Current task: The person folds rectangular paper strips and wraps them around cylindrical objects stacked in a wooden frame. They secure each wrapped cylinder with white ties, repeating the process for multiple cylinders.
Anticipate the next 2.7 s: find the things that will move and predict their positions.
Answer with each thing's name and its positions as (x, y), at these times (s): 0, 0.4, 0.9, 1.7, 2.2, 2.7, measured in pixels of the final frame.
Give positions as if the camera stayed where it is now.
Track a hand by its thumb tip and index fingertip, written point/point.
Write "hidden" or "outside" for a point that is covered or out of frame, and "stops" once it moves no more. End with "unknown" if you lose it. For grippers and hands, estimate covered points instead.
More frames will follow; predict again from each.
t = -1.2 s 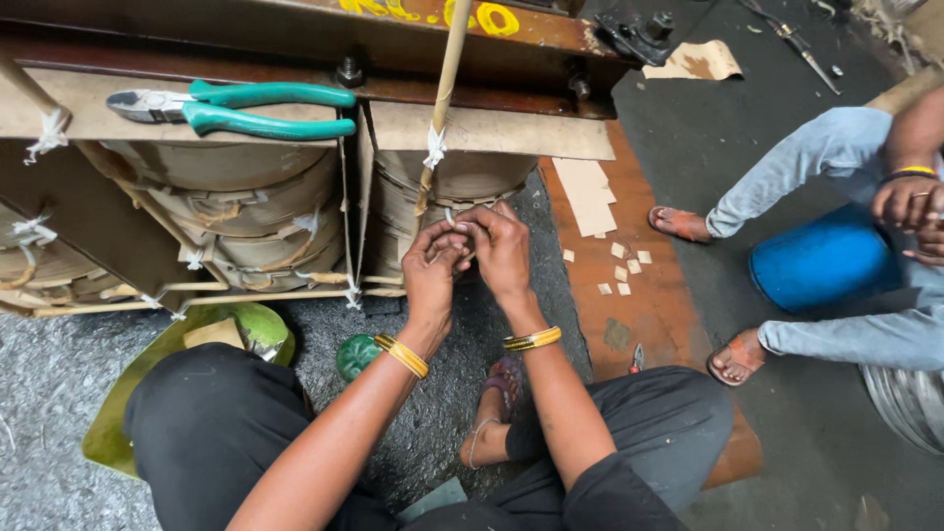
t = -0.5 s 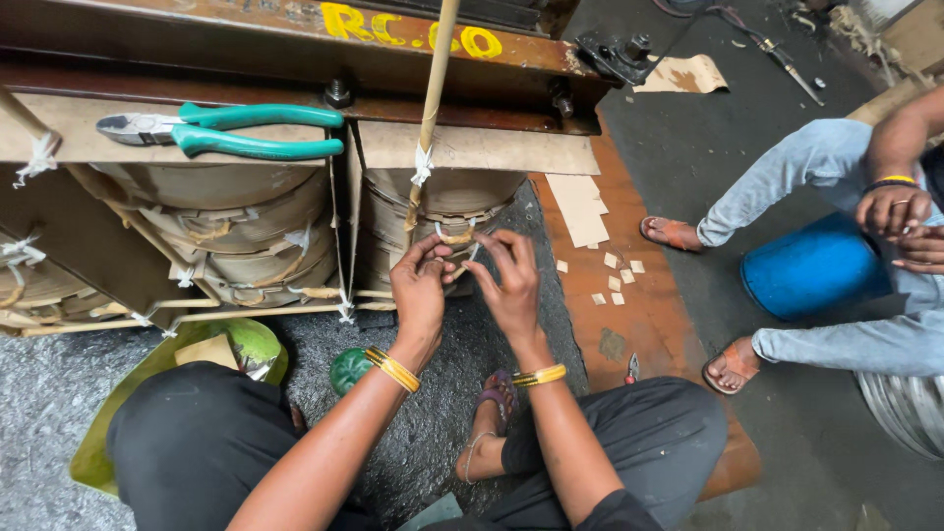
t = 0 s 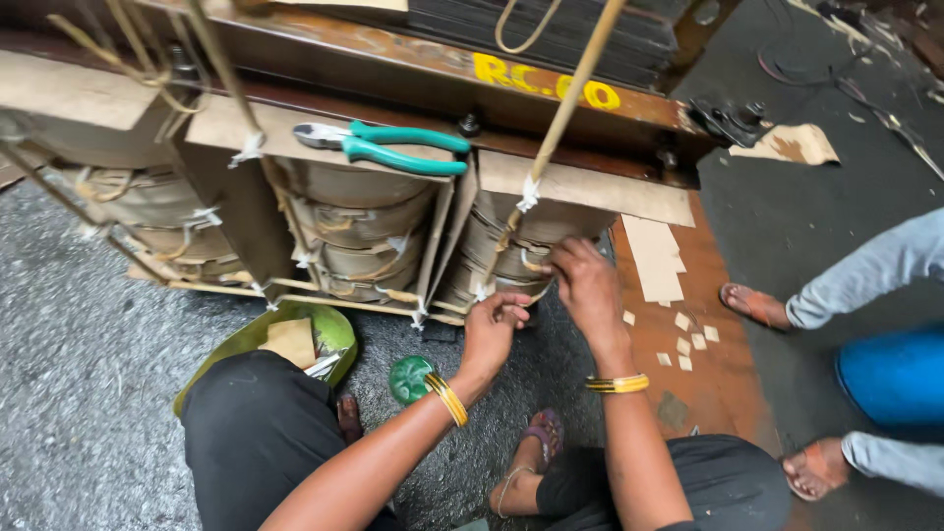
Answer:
long tan paper strip: (354, 4) (354, 4) outside (450, 205) (465, 201) (449, 214)
left hand: (514, 312)/(527, 299) (401, 242)/(391, 199) (344, 250)/(349, 219) (436, 167)/(449, 163) (421, 159)/(439, 154) (440, 169)/(433, 160)
right hand: (548, 268)/(548, 262) (478, 222)/(474, 190) outside (640, 319)/(652, 260) (696, 291)/(662, 278) (656, 326)/(695, 256)

